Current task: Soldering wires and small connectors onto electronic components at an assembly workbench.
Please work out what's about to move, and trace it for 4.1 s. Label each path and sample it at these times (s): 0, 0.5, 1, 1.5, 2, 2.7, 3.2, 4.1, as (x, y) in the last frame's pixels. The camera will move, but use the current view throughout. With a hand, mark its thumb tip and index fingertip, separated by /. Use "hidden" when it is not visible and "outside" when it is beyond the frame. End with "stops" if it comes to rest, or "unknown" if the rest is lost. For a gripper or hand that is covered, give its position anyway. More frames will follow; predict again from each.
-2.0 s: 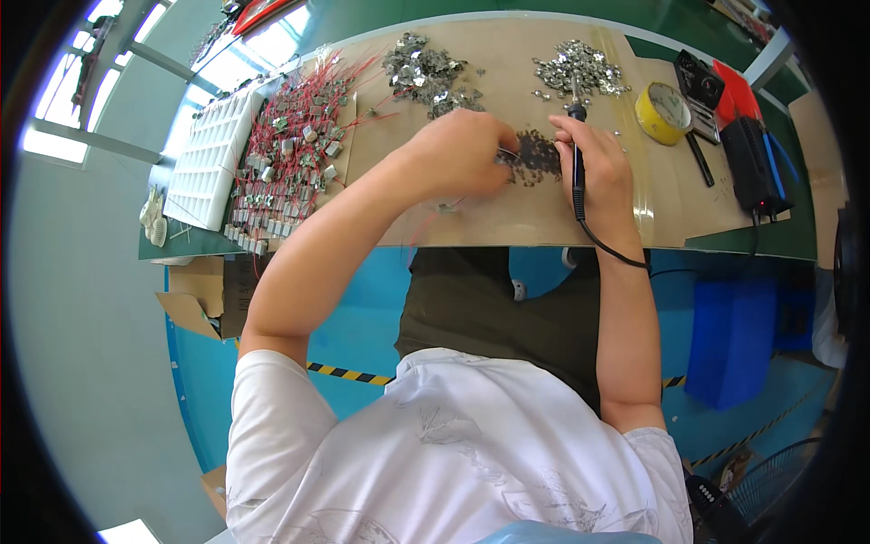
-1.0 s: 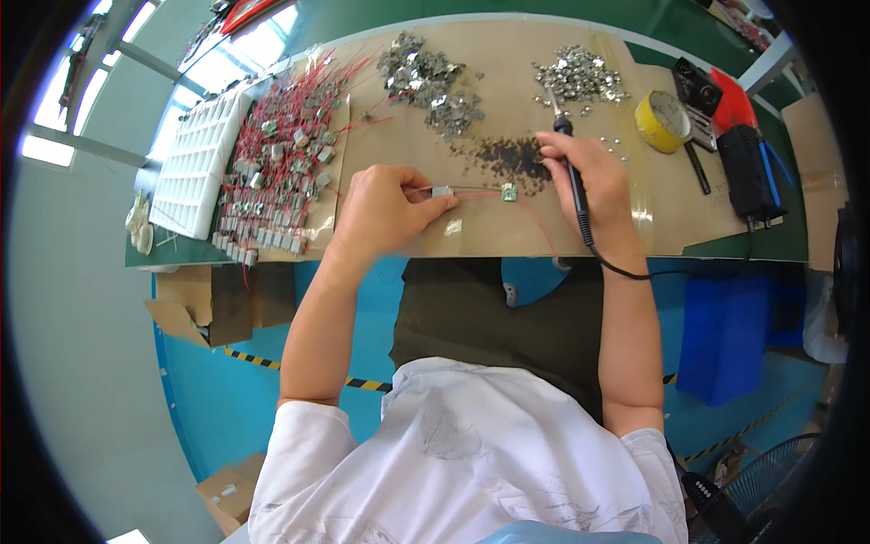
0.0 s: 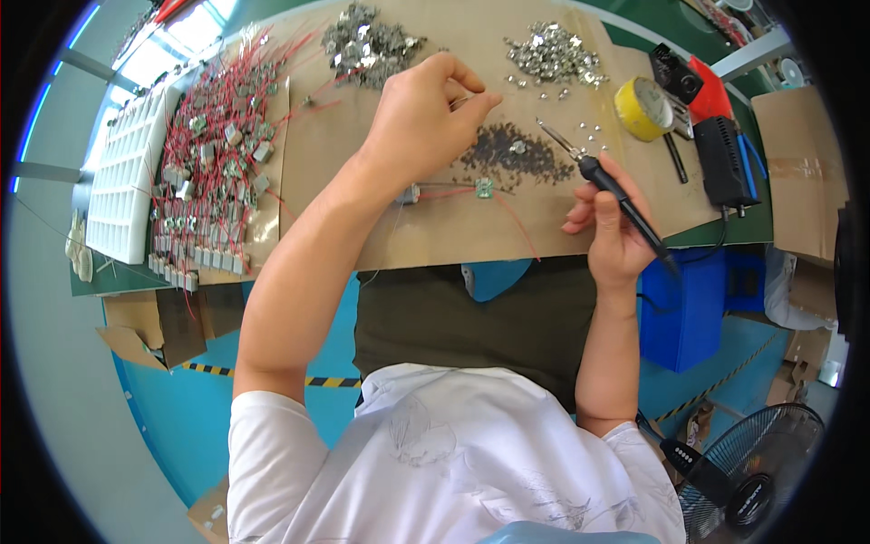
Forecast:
black soldering iron: (608, 184) (595, 193) (592, 192) (591, 192) (597, 194) (537, 195) (554, 185) (592, 190)
component with green board and red wires: (481, 188) (481, 188) (481, 188) (481, 188) (481, 188) (490, 191) (516, 160) (498, 190)
thin solder wire: (372, 275) (370, 280) (372, 278) (370, 279) (370, 280) (382, 232) (387, 222) (378, 279)
left hand: (489, 96)/(472, 92) (483, 137)/(475, 131) (483, 143)/(477, 136) (485, 144)/(476, 136) (490, 143)/(481, 137) (479, 198)/(481, 177) (501, 163)/(496, 159) (490, 145)/(478, 138)
right hand: (598, 190)/(599, 156) (585, 187)/(582, 166) (580, 186)/(579, 165) (579, 187)/(578, 167) (588, 188)/(585, 166) (505, 206)/(514, 171) (518, 186)/(531, 152) (580, 185)/(578, 162)

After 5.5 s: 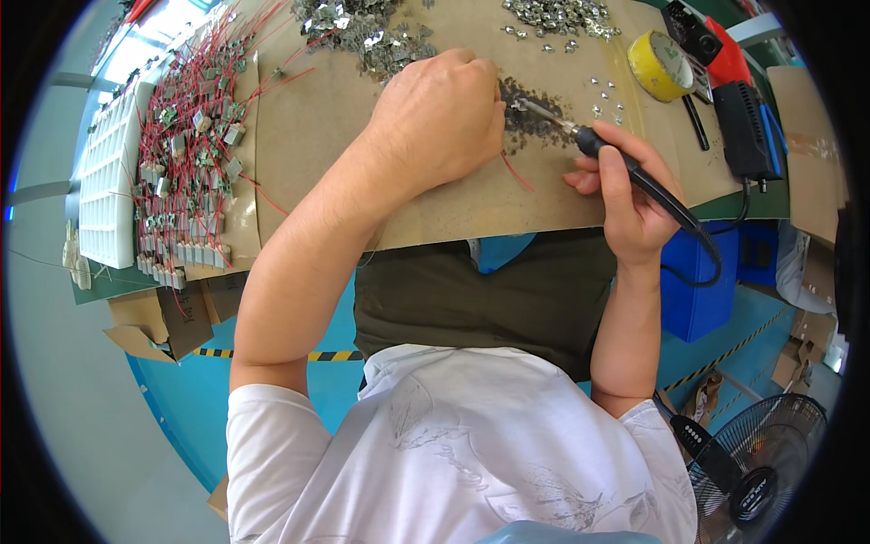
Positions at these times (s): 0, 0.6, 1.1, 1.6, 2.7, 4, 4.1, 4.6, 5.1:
black soldering iron: (614, 156) (628, 125) (628, 134) (612, 133) (630, 155) (641, 182) stops
component with green board and red wires: (504, 155) (500, 155) (496, 144) (494, 141) (478, 136) (553, 124) (553, 125) (524, 150) hidden
thin solder wire: (370, 258) (375, 251) (378, 231) (377, 227) (384, 203) (408, 251) (408, 252) (414, 250) (416, 237)
small shiny metal connector: hidden (594, 82) (581, 122) hidden hidden (565, 119) stops
left hand: (492, 103)/(478, 97) (490, 108)/(476, 101) (489, 103)/(475, 93) (487, 100)/(474, 89) (483, 51)/(468, 34) (544, 115)/(535, 110) (543, 116)/(535, 109) (558, 87)/(555, 83) (538, 108)/(532, 103)
right hand: (598, 151)/(596, 124) (603, 115)/(605, 90) (605, 122)/(602, 96) (587, 117)/(587, 93) (602, 136)/(620, 106) (628, 160)/(625, 151) stops

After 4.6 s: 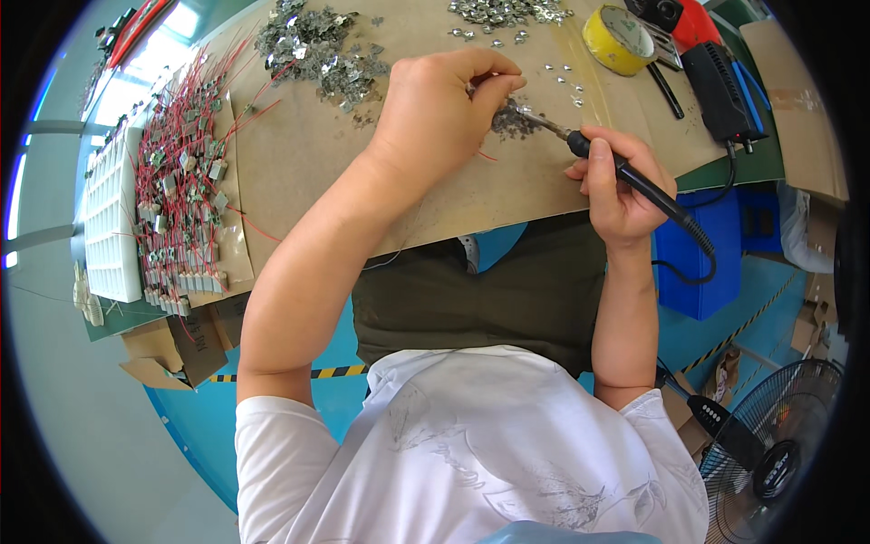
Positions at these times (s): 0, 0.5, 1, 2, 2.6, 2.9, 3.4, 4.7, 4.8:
black soldering iron: (606, 158) (608, 157) (611, 156) (618, 155) (610, 155) (610, 155) (611, 155) outside (435, 2)
component with green board and red wires: (487, 147) hidden hidden (499, 134) (511, 109) (513, 111) (514, 113) (408, 142) (412, 136)
thin solder wire: (391, 257) (395, 245) (396, 243) (369, 247) (390, 240) (383, 251) (384, 256) hidden hidden
left hand: (510, 79)/(508, 75) (496, 103)/(490, 99) (496, 107)/(492, 101) (481, 145)/(484, 133) (502, 109)/(496, 103) (501, 109)/(497, 105) (504, 110)/(499, 108) (503, 134)/(502, 128) (505, 138)/(504, 130)

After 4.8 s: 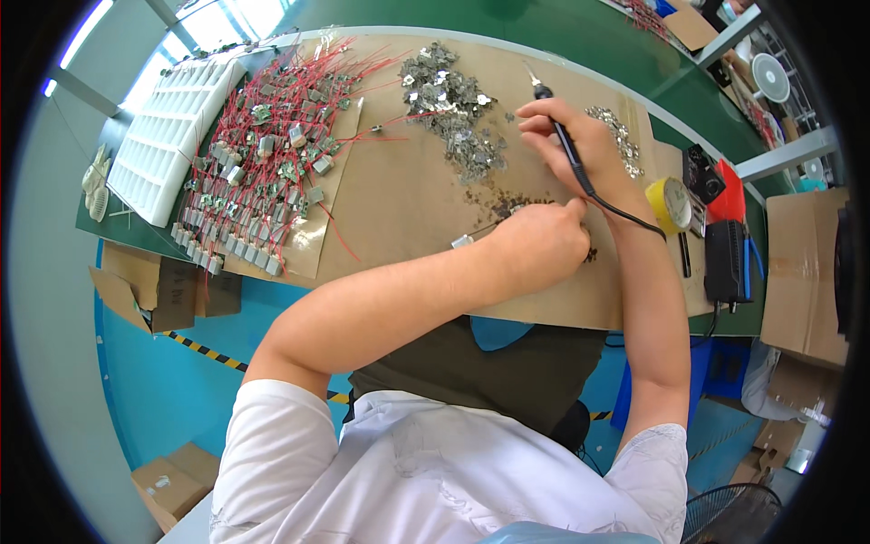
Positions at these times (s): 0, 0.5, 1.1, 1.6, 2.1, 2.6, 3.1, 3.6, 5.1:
black soldering iron: (559, 126) (527, 121) (582, 149) (588, 177) (612, 172) (585, 180) (573, 188) (605, 175) (606, 224)
component with green board and red wires: (492, 223) (501, 218) (582, 229) (555, 232) (603, 36) (626, 29) stops
left hand: (557, 253)/(558, 246) (552, 254)/(555, 245) (557, 244)/(560, 236) (474, 236)/(459, 217) (508, 30)/(489, 28) (495, 129)/(483, 123) (481, 140)/(469, 133) (508, 122)/(493, 117) (602, 183)/(601, 179)
right hand: (531, 136)/(526, 112) (505, 130)/(498, 105) (570, 154)/(564, 134) (579, 172)/(575, 162) (598, 167)/(600, 151) (574, 183)/(573, 167) (558, 195)/(560, 172) (582, 172)/(585, 153) (584, 198)/(596, 175)

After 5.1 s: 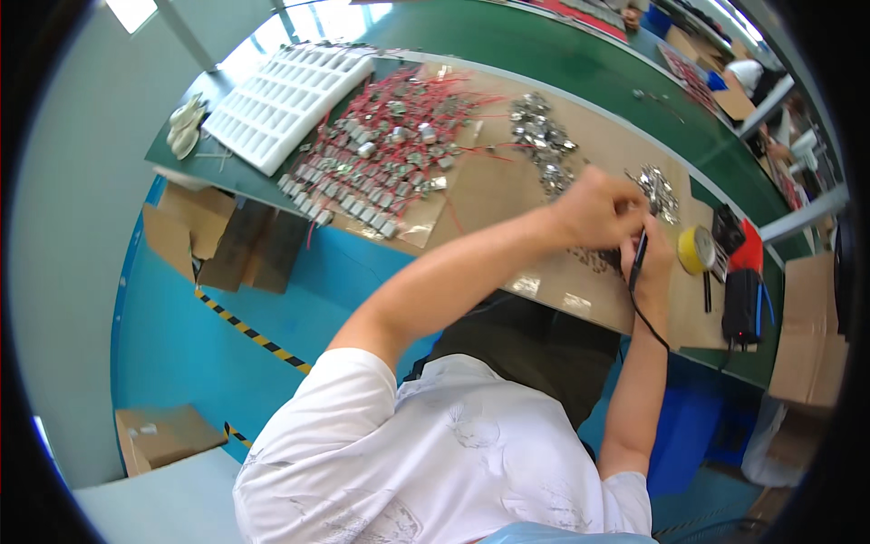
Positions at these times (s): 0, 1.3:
left hand: (641, 212)/(640, 209) (533, 145)/(527, 148)

